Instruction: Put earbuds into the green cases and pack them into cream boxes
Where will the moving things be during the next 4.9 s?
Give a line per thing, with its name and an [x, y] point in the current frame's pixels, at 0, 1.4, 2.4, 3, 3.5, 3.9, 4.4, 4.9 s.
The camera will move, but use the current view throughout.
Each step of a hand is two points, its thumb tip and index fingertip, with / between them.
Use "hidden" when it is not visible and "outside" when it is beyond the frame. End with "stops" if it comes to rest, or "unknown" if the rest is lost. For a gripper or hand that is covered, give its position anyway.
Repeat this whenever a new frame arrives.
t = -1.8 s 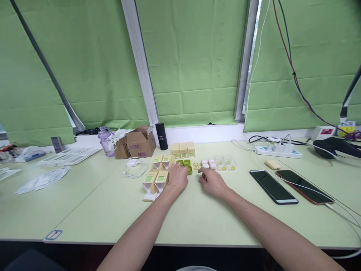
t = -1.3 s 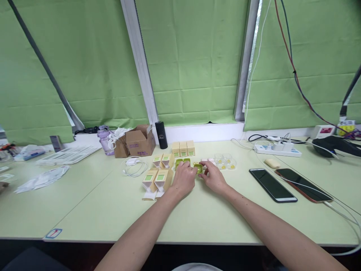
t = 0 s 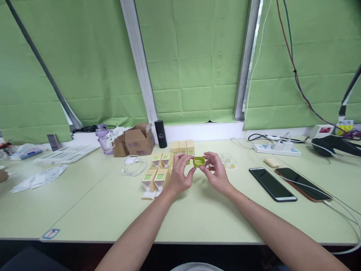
green case shell: [199, 161] [198, 162] [199, 163] [192, 161] [189, 159] [190, 160] [189, 160] [192, 162]
small yellow loop piece: [197, 165] [197, 165] [197, 165] [197, 165] [197, 165] [196, 166] [199, 173] [202, 164]
left hand: [194, 168]/[195, 159] [191, 162]/[193, 164] [196, 170]/[198, 159] [194, 167]/[194, 157] [191, 165]/[187, 155] [192, 166]/[188, 156] [191, 166]/[187, 156] [193, 168]/[191, 158]
right hand: [201, 166]/[204, 155] [200, 168]/[199, 158] [200, 166]/[200, 160] [202, 165]/[199, 164] [206, 174]/[198, 171] [204, 171]/[198, 171] [199, 172]/[200, 173] [204, 163]/[202, 161]

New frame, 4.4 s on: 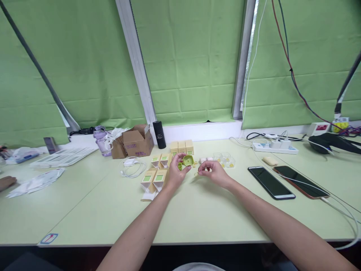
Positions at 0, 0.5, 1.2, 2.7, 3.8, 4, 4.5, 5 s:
green case shell: [188, 160] [191, 162] [193, 164] [196, 166] [197, 169] [197, 169] [197, 169] [197, 166]
small yellow loop piece: [198, 173] [201, 164] [208, 163] [201, 166] hidden hidden hidden hidden
left hand: [190, 166]/[186, 156] [192, 169]/[190, 158] [193, 171]/[192, 160] [197, 173]/[197, 163] [198, 176]/[200, 164] [198, 176]/[201, 165] [198, 176]/[200, 164] [199, 171]/[198, 160]
right hand: [198, 173]/[200, 173] [203, 163]/[201, 161] [207, 156]/[211, 165] [202, 167]/[199, 167] [203, 168]/[201, 172] [204, 168]/[201, 173] [204, 170]/[200, 172] [204, 170]/[196, 159]

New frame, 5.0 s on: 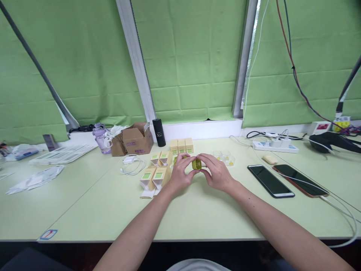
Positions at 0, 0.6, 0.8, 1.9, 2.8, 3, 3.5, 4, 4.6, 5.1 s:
left hand: [198, 169]/[198, 158] [194, 163]/[194, 162] [194, 162]/[195, 164] [194, 162]/[194, 167] [194, 162]/[193, 167] [194, 162]/[193, 167] [193, 163]/[193, 167] [193, 163]/[192, 167] [192, 162]/[192, 168] [190, 161]/[190, 166]

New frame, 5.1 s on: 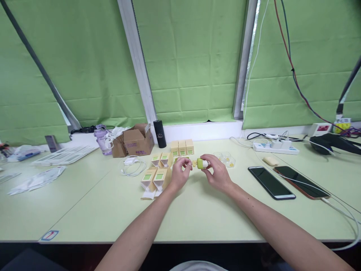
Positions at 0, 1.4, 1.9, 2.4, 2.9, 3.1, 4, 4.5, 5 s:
left hand: [190, 162]/[191, 167] [197, 169]/[198, 158] [196, 169]/[198, 159] [197, 168]/[197, 159] [197, 169]/[197, 159] [197, 169]/[197, 159] [197, 166]/[196, 160] [196, 169]/[197, 156] [199, 168]/[199, 158]
right hand: [205, 168]/[200, 159] [204, 169]/[198, 165] [204, 168]/[195, 164] [204, 168]/[197, 165] [204, 168]/[196, 166] [204, 168]/[196, 165] [204, 166]/[200, 161] [206, 160]/[203, 161] [207, 159]/[202, 163]

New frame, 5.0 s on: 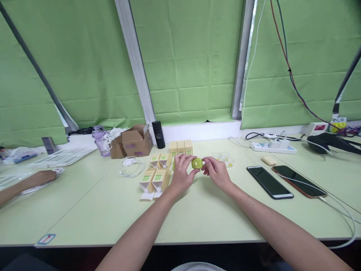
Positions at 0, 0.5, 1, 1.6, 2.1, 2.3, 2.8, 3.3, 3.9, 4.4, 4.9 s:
green case shell: [197, 163] [190, 157] [188, 157] [190, 159] [188, 159] [189, 159] [190, 160] [190, 161] [190, 161] [193, 163] [194, 164]
small yellow loop piece: [196, 164] [185, 156] [184, 159] [184, 161] hidden hidden hidden hidden [184, 162] [188, 163] [190, 164]
white earbud case: hidden [210, 164] [210, 164] [209, 163] [205, 158] [204, 159] [203, 161] [204, 162] [202, 162] stops
left hand: [197, 169]/[197, 158] [194, 161]/[189, 153] [193, 162]/[187, 153] [194, 167]/[188, 155] [192, 166]/[186, 154] [192, 167]/[187, 155] [193, 167]/[188, 156] [193, 168]/[189, 156] [191, 168]/[190, 156] [193, 170]/[194, 158] [195, 171]/[195, 159]
right hand: [205, 159]/[201, 164] [213, 158]/[211, 157] [214, 164]/[209, 161] [214, 164]/[211, 161] [207, 157]/[204, 157] [206, 159]/[204, 158] [205, 164]/[205, 158] [202, 167]/[203, 161] [201, 165]/[200, 159] [200, 163]/[199, 162] [199, 163]/[198, 165]

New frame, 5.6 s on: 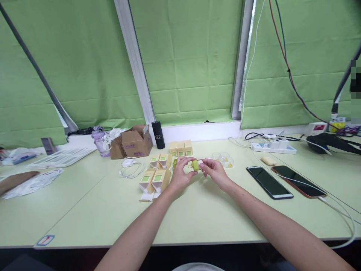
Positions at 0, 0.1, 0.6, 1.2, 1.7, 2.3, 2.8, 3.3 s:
left hand: [196, 172]/[196, 160] [196, 172]/[196, 161] [198, 169]/[198, 156] [195, 165]/[195, 155] [195, 162]/[195, 156] [198, 166]/[199, 159] stops

